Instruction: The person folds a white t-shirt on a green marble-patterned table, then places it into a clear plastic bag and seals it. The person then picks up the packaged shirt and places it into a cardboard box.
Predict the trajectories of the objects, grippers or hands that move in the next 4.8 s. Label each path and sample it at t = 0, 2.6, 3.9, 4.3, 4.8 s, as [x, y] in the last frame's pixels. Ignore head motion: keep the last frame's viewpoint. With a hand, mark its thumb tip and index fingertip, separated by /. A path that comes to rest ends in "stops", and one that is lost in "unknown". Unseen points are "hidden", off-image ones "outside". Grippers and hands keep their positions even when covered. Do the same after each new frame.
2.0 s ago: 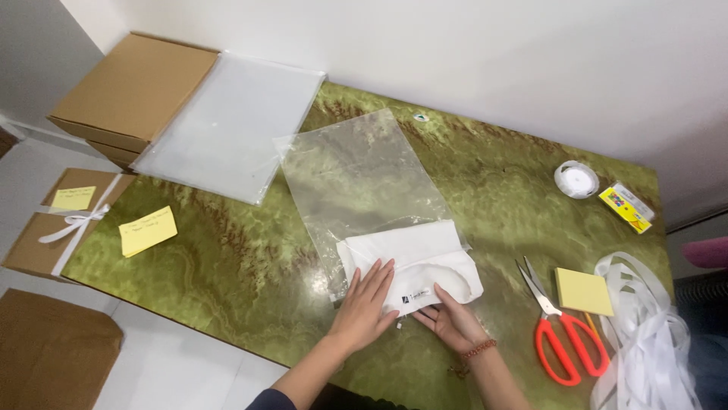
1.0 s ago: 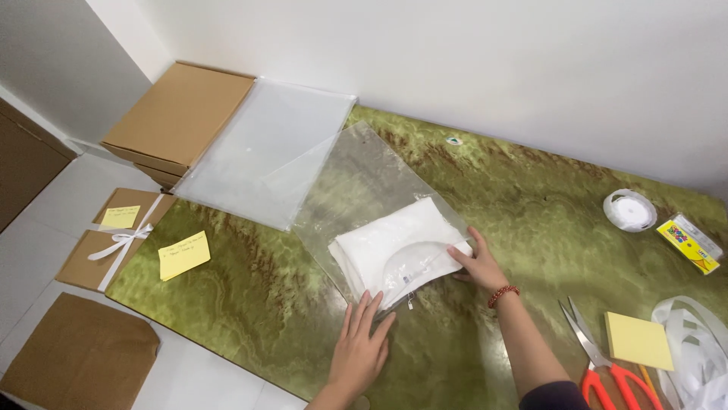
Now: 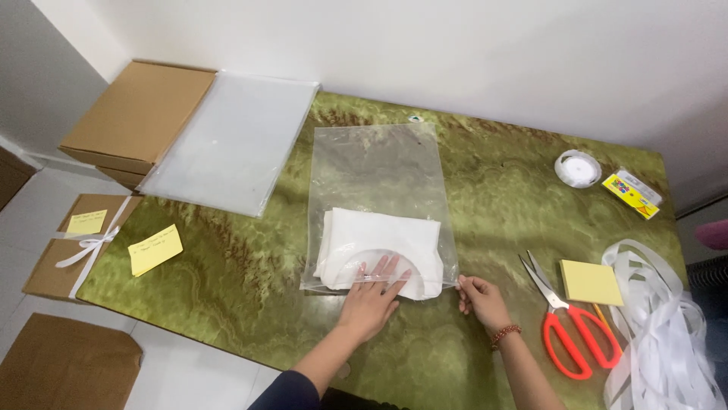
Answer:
folded white t-shirt: [380, 252] [370, 231] [381, 192] [386, 166] [386, 161]
clear plastic zip bag: [378, 208] [376, 212] [375, 189] [375, 187] [375, 194]
left hand: [399, 303]/[409, 271] [388, 306]/[384, 279] [381, 275]/[354, 228] [381, 276]/[364, 234] [377, 289]/[383, 273]
right hand: [459, 277]/[458, 291] [438, 368]/[420, 366] [359, 216]/[368, 207] [362, 189]/[370, 179] [358, 206]/[363, 188]

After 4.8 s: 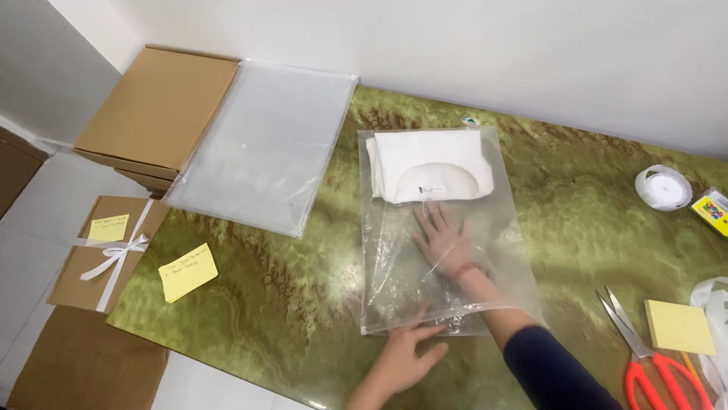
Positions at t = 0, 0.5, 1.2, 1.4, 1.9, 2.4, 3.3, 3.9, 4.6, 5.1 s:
folded white t-shirt: [429, 165] [429, 165] [429, 165] [429, 165] [443, 217] stops
clear plastic zip bag: [439, 228] [444, 241] [446, 253] [444, 263] [463, 314] [460, 291] [454, 291] [461, 297] [457, 292] [460, 282]
left hand: [447, 347]/[448, 323] [430, 368]/[433, 380] [409, 388]/[417, 368] [407, 385]/[411, 366] [433, 407]/[435, 403] [446, 315]/[440, 279] [393, 325]/[380, 290] [442, 350]/[432, 315] [459, 329]/[444, 295] [433, 261]/[423, 229]
right hand: [411, 234]/[415, 210] [463, 380]/[458, 338] [468, 365]/[467, 354] [472, 384]/[470, 377] [500, 354]/[483, 342] [445, 314]/[451, 278] [509, 308]/[519, 278] [445, 341]/[446, 305] [478, 299]/[479, 281] [454, 289]/[453, 271]

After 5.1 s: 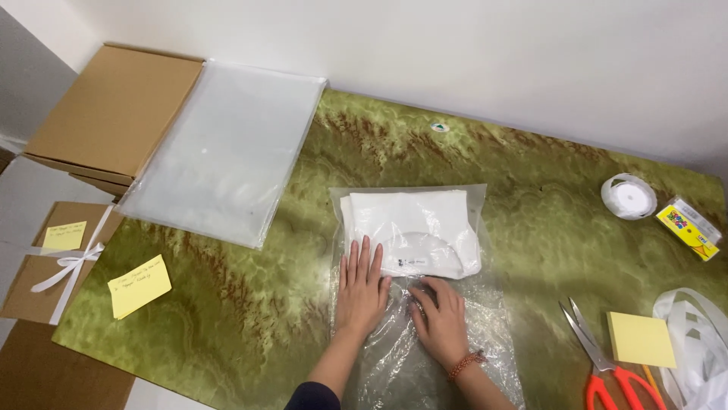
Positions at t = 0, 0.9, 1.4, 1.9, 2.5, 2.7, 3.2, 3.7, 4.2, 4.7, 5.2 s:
clear plastic zip bag: [419, 298] [413, 292] [415, 293] [417, 296] [412, 316] [412, 316] [417, 309] stops
left hand: [390, 277]/[379, 244] [399, 280]/[377, 240] [401, 278]/[379, 238] [404, 286]/[387, 251] [406, 397]/[396, 362] [407, 401]/[396, 367] [406, 400]/[396, 360] outside/[355, 373] outside/[333, 380] [372, 376]/[371, 345] [383, 342]/[372, 311]
right hand: [413, 305]/[412, 287] [398, 227]/[396, 199] [451, 193]/[458, 179] [516, 294]/[539, 271] [386, 359]/[386, 322] [444, 333]/[445, 302] [521, 398]/[530, 372] [502, 404]/[520, 378] [374, 392]/[377, 351] [388, 353]/[385, 328] [402, 344]/[397, 322]

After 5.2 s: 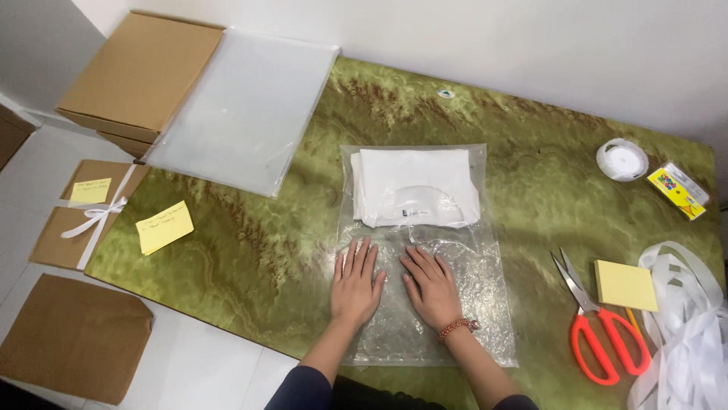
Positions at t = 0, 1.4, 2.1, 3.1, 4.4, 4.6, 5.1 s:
left hand: [386, 273]/[377, 248] [374, 274]/[348, 239] [408, 273]/[399, 240] [373, 289]/[364, 260] [350, 246]/[339, 237] [344, 246]/[340, 244] [348, 223]/[356, 231]
right hand: [404, 277]/[399, 259] [471, 261]/[472, 244] [421, 262]/[417, 242] [386, 299]/[381, 273] [486, 248]/[493, 251] [486, 248]/[493, 248] [507, 237]/[505, 241]

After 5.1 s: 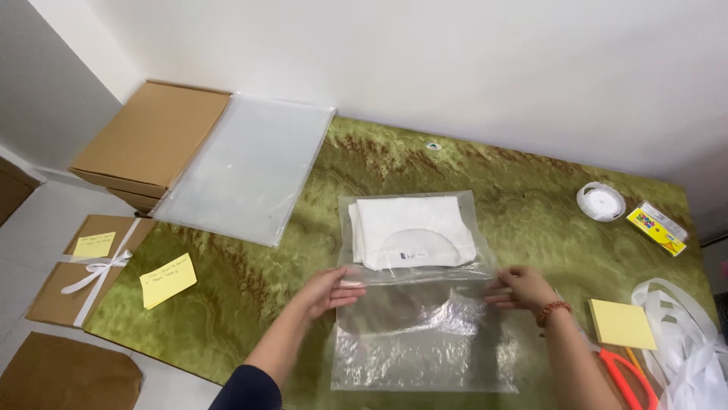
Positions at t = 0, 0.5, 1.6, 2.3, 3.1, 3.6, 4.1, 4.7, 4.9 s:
folded white t-shirt: [412, 232] [409, 208] [412, 286] [409, 297] stops
clear plastic zip bag: [417, 279] [415, 210] [411, 294] [412, 303] [411, 297] [410, 298] [407, 299] [415, 302] [415, 302]
left hand: [346, 262]/[354, 270] [326, 199]/[328, 204] [331, 329]/[329, 331] [328, 339]/[323, 338] [407, 294]/[402, 260] [413, 296]/[404, 260] [378, 292]/[358, 260] [333, 316]/[336, 306] [334, 327]/[333, 328]
right hand: [498, 271]/[497, 275] [511, 213]/[503, 218] [494, 328]/[497, 335] [491, 328]/[500, 336] [403, 290]/[403, 261] [407, 286]/[406, 258] [451, 271]/[463, 249] [505, 325]/[498, 307] [496, 317]/[495, 315]

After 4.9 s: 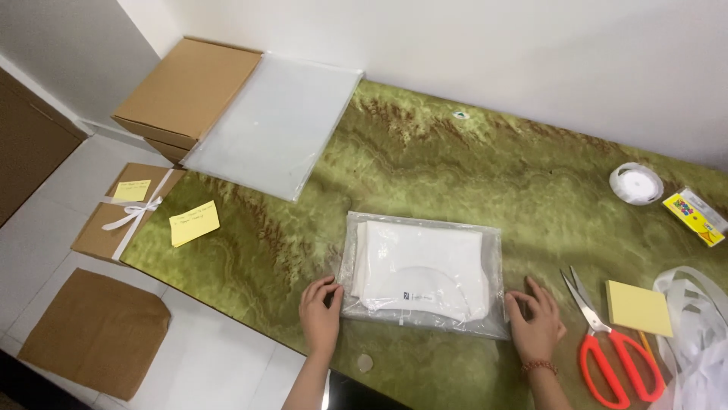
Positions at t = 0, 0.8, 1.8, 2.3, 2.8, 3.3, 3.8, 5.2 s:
folded white t-shirt: [421, 270] [419, 272] [413, 232] [416, 230] [422, 231] [468, 240] stops
clear plastic zip bag: [423, 274] [418, 276] [413, 238] [415, 235] [423, 238] [471, 244] stops
left hand: [341, 290]/[341, 291] [343, 276]/[341, 284] [331, 194]/[329, 205] [319, 219]/[318, 227] [314, 232]/[316, 233] [201, 217]/[219, 218] [6, 201]/[35, 196] [46, 165]/[69, 166]
right hand: [505, 300]/[505, 298] [490, 309]/[493, 311] [458, 275]/[462, 281] [453, 275]/[458, 281] [463, 270]/[469, 267] [281, 212]/[281, 211] [151, 172]/[156, 170] [184, 123]/[195, 146]

